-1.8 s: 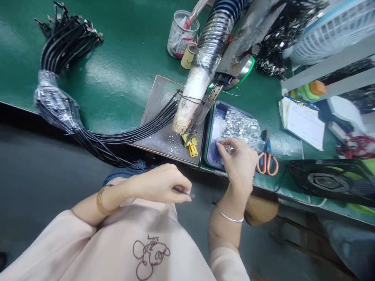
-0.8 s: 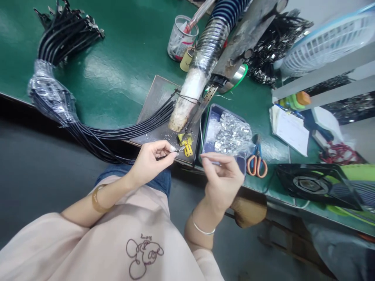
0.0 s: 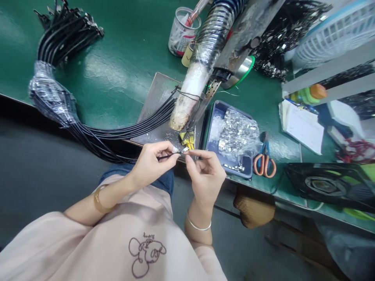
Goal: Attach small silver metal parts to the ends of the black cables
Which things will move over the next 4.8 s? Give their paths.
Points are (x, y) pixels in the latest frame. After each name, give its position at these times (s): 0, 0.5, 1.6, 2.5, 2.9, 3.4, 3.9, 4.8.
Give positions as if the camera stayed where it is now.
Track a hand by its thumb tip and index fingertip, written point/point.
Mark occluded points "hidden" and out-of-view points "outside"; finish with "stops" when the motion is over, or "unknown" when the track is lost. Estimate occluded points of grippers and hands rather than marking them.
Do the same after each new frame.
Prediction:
black cable: (166, 157) (167, 158) (163, 154) (166, 144) (167, 147) (168, 146) (168, 147) (161, 171)
small silver metal connector: (186, 152) (184, 156) (183, 154) (183, 143) (183, 144) (184, 142) (184, 143) hidden
left hand: (178, 156)/(174, 160) (178, 157)/(175, 163) (180, 158)/(177, 159) (182, 143)/(178, 147) (182, 148)/(177, 149) (181, 145)/(178, 147) (181, 146)/(178, 149) (171, 170)/(169, 170)
right hand: (187, 155)/(187, 155) (187, 157)/(186, 155) (191, 156)/(188, 155) (185, 150)/(185, 153) (183, 150)/(184, 153) (184, 150)/(185, 152) (185, 151)/(185, 154) (253, 162)/(252, 164)

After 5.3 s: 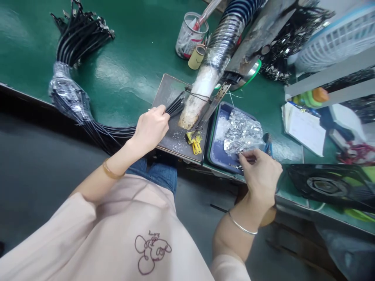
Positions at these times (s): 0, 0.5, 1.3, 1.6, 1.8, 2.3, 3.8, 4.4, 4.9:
black cable: hidden (161, 158) (177, 155) (176, 153) (177, 153) (175, 152) (174, 145) (175, 144) (176, 141)
small silver metal connector: (241, 159) (237, 157) (194, 153) (195, 153) (192, 152) (193, 153) (191, 148) (191, 147) (191, 144)
left hand: (162, 120)/(164, 125) (171, 175)/(173, 165) (193, 161)/(192, 161) (190, 155)/(189, 161) (190, 154)/(189, 159) (192, 156)/(185, 164) (191, 148)/(189, 152) (189, 149)/(188, 153) (189, 145)/(190, 148)
right hand: (239, 155)/(242, 159) (236, 153)/(240, 157) (195, 152)/(200, 159) (195, 155)/(196, 158) (195, 156)/(192, 158) (199, 154)/(198, 157) (192, 153)/(194, 155) (192, 151)/(194, 153) (192, 150)/(192, 150)

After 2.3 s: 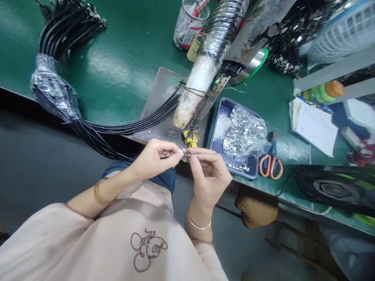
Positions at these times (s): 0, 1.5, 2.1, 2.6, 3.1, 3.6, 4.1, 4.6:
black cable: (168, 153) (167, 145) (168, 144) (169, 141) (169, 138) (169, 139) stops
small silver metal connector: (187, 154) (185, 149) (185, 148) (185, 144) (187, 141) (185, 143) stops
left hand: (186, 157)/(178, 166) (185, 149)/(182, 153) (183, 150)/(182, 153) (183, 145)/(184, 149) (186, 142)/(186, 145) (183, 143)/(183, 146) (183, 143)/(184, 147) (183, 146)/(183, 151)
right hand: (194, 155)/(193, 158) (187, 154)/(188, 156) (187, 152)/(188, 154) (187, 150)/(186, 151) (189, 146)/(189, 148) (187, 149)/(186, 152) (187, 146)/(186, 147) (188, 147)/(188, 150)

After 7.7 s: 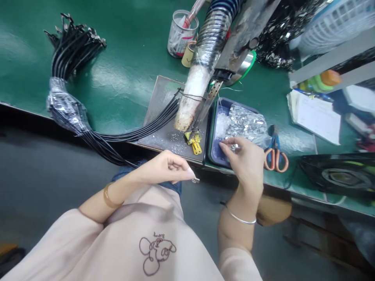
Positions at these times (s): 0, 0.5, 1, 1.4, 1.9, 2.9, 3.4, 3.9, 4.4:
black cable: (179, 169) (169, 151) (172, 153) (176, 154) (176, 157) (171, 144) (172, 142) (171, 143) (171, 169)
small silver metal connector: (233, 147) (227, 146) (202, 153) (194, 151) (189, 153) (189, 144) (190, 142) (189, 145) (187, 178)
left hand: (197, 180)/(192, 183) (189, 151)/(175, 159) (185, 152)/(182, 158) (184, 153)/(184, 158) (185, 155)/(185, 161) (186, 145)/(185, 151) (186, 143)/(186, 147) (185, 145)/(185, 150) (178, 169)/(177, 173)
right hand: (221, 139)/(223, 146) (226, 145)/(226, 150) (208, 152)/(205, 155) (197, 149)/(191, 157) (193, 151)/(191, 161) (192, 151)/(191, 155) (193, 149)/(193, 152) (193, 152)/(193, 157) unknown

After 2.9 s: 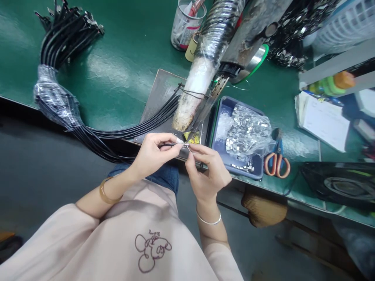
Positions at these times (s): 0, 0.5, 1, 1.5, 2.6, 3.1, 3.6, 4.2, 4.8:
black cable: (168, 144) (168, 142) (168, 144) (166, 170) hidden hidden hidden hidden hidden
small silver metal connector: (186, 145) (188, 143) (186, 146) (183, 180) hidden hidden hidden hidden hidden
black cable: hidden hidden hidden hidden (155, 167) (170, 149) (170, 153) (171, 156) (168, 148)
small silver metal connector: hidden hidden hidden hidden (251, 165) (198, 149) (198, 150) (184, 150) (190, 151)
left hand: (183, 146)/(182, 152) (183, 144)/(183, 148) (182, 146)/(182, 151) (174, 170)/(173, 175) (167, 183)/(171, 167) (186, 155)/(177, 152) (191, 160)/(181, 161) (182, 156)/(179, 163) (191, 152)/(177, 153)

